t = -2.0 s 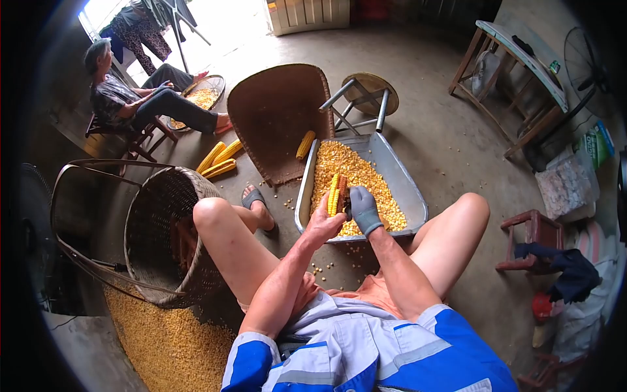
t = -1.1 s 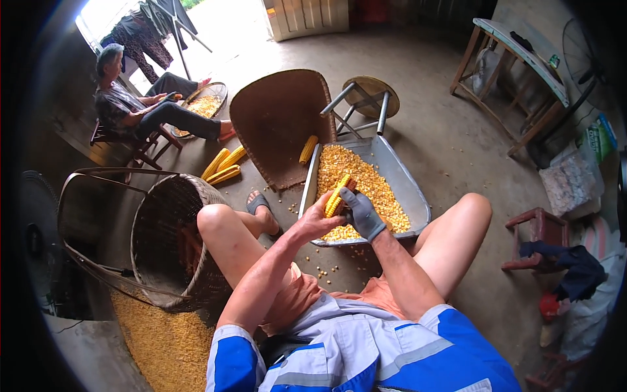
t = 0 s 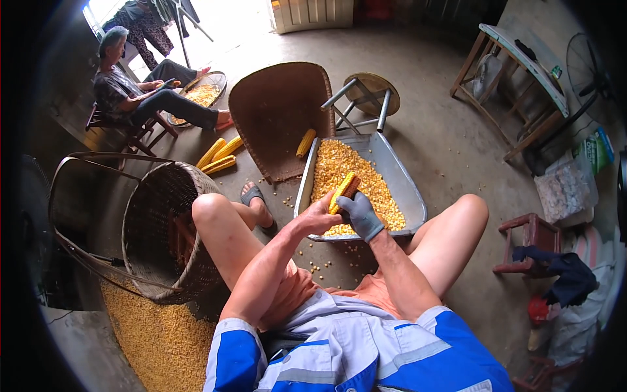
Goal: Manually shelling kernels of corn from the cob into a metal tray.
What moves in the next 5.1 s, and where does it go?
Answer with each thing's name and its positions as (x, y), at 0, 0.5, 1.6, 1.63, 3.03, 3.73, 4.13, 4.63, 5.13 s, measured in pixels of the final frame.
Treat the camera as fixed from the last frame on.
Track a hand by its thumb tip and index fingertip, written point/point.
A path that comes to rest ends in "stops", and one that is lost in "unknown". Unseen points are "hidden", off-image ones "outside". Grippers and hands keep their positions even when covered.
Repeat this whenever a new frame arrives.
partly shelled yellow corn cob: (343, 193) (349, 189) (344, 186) (343, 187) (340, 181) (345, 184) (354, 179) (358, 180) (359, 184)
left hand: (342, 218)/(344, 193) (347, 213)/(343, 188) (347, 208)/(346, 191) (346, 208)/(345, 192) (344, 205)/(340, 187) (348, 201)/(346, 194) (336, 192)/(344, 194) (337, 203)/(344, 201) (339, 192)/(342, 204)
right hand: (338, 198)/(336, 197) (346, 186)/(346, 187) (335, 192)/(334, 193) (334, 192)/(334, 194) (330, 198)/(336, 188) (352, 180)/(346, 182) (362, 173)/(361, 173) (365, 172)/(363, 171) (366, 172)/(359, 174)

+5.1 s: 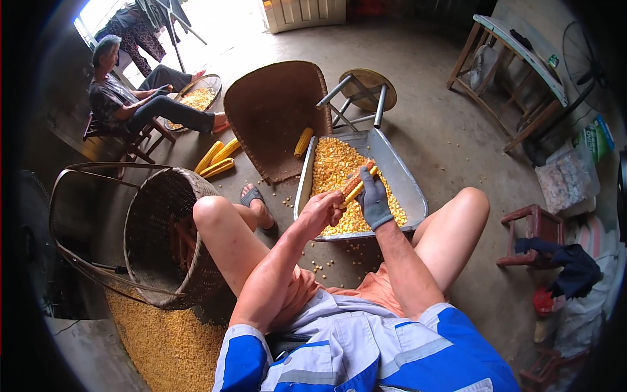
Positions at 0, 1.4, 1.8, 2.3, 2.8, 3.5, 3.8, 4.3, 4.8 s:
partly shelled yellow corn cob: (358, 182) (350, 189) (342, 181) (345, 189) (348, 187) (346, 189) (350, 185) (369, 198) (370, 198)
left hand: (338, 191)/(342, 202) (351, 199)/(352, 214) (347, 191)/(352, 196) (354, 203)/(355, 210) (343, 200)/(346, 207) (350, 207)/(350, 210) (349, 204)/(353, 203) (362, 212)/(363, 227) (355, 208)/(361, 223)
right hand: (365, 170)/(358, 172) (353, 181)/(354, 183) (340, 213)/(354, 180) (345, 213)/(352, 198) (343, 210)/(346, 199) (340, 216)/(346, 202) (352, 191)/(348, 187) (374, 178)/(368, 186) (378, 177)/(369, 186)

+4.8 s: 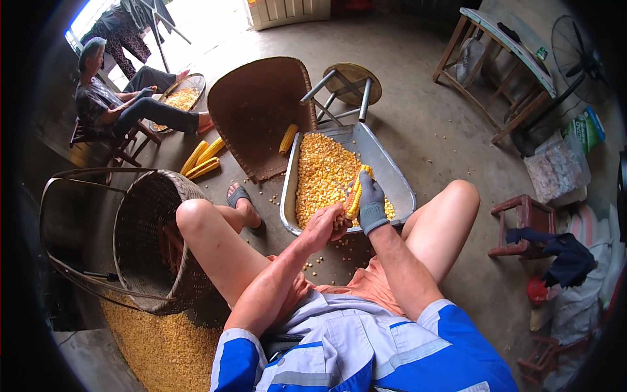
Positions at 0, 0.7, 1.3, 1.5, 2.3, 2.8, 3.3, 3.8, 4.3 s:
partly shelled yellow corn cob: (357, 193) (338, 178) (325, 185) (326, 189) (327, 188) (321, 195) (321, 196) (318, 199) (320, 202)
left hand: (341, 204)/(349, 219) (324, 191)/(329, 197) (325, 185)/(329, 193) (328, 186)/(330, 193) (323, 190)/(328, 196) (316, 182)/(320, 195) (309, 179)/(316, 194) (302, 178)/(312, 193) (306, 179)/(310, 195)
right hand: (364, 172)/(355, 181) (339, 189)/(337, 191) (328, 202)/(327, 191) (324, 211)/(333, 187) (325, 207)/(331, 194) (316, 214)/(327, 201) (318, 214)/(328, 206) (316, 219)/(327, 209) (316, 222)/(330, 207)

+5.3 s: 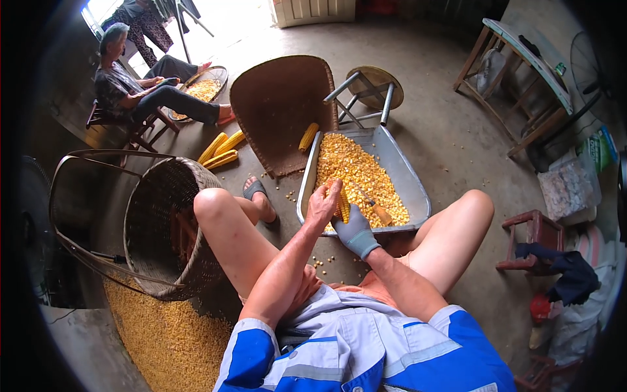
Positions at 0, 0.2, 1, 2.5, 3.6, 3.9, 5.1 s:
partly shelled yellow corn cob: (341, 202) (338, 202) (340, 194) (347, 191) (359, 196) (361, 197) (370, 192)
left hand: (333, 182)/(333, 195) (332, 182)/(332, 196) (331, 185)/(334, 195) (350, 196)/(348, 200) (352, 195)/(354, 203) (358, 200)/(355, 207) (366, 201)/(358, 206)
right hand: (330, 219)/(346, 210) (331, 219)/(345, 212) (334, 212)/(346, 208) (341, 210)/(352, 205) (360, 171)/(361, 173) (369, 171)/(374, 177) (379, 168)/(378, 180)

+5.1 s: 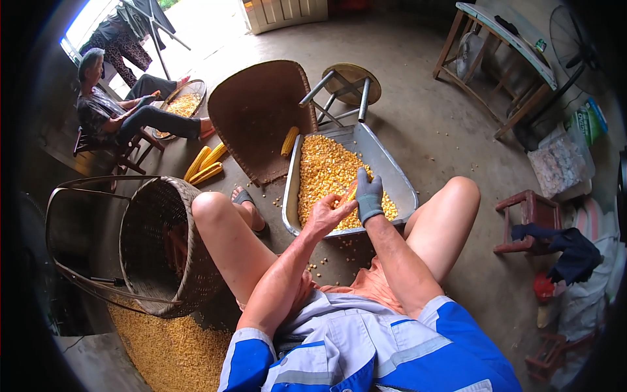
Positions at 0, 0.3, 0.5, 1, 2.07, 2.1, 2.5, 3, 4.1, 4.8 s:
partly shelled yellow corn cob: (354, 191) (352, 192) (351, 195) (351, 196) (343, 200) (343, 200) (352, 192) (352, 191) (329, 180) (331, 199)
left hand: (350, 201)/(344, 207) (348, 202)/(344, 215) (343, 198)/(343, 216) (344, 194)/(344, 209) (329, 190)/(338, 207) (329, 190)/(338, 207) (345, 203)/(337, 210) (331, 190)/(335, 202) (326, 188)/(328, 189) (322, 189)/(328, 199)
right hand: (361, 166)/(362, 179) (355, 167)/(360, 177) (354, 167)/(362, 176) (357, 167)/(354, 178) (352, 172)/(349, 182) (355, 171)/(350, 182) (373, 167)/(361, 178) (373, 166)/(362, 178) (330, 198)/(327, 191) (329, 213)/(330, 212)

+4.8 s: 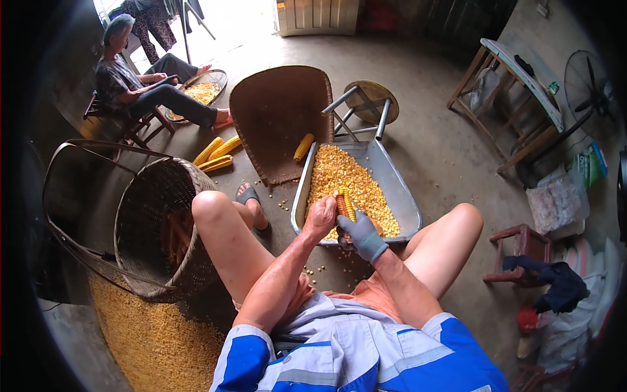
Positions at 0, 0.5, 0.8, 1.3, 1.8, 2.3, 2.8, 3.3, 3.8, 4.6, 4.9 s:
partly shelled yellow corn cob: (345, 208) (339, 211) (338, 210) (340, 213) (339, 213) (342, 212) (342, 207) (343, 206) (343, 205) (333, 199) (346, 218)
left hand: (338, 197)/(340, 207) (327, 191)/(331, 205) (328, 190)/(333, 205) (340, 197)/(335, 209) (332, 198)/(335, 204) (335, 196)/(335, 209) (331, 200)/(334, 209) (341, 201)/(342, 212) (349, 208)/(346, 212) (326, 193)/(333, 197) (345, 200)/(350, 208)
right hand: (341, 221)/(341, 221) (331, 224)/(336, 228) (331, 225)/(343, 222) (332, 226)/(345, 222) (333, 225)/(342, 221) (332, 224)/(346, 219) (335, 220)/(345, 219) (336, 219)/(343, 218) (335, 220)/(347, 216) (331, 215)/(336, 204) (349, 186)/(349, 185)

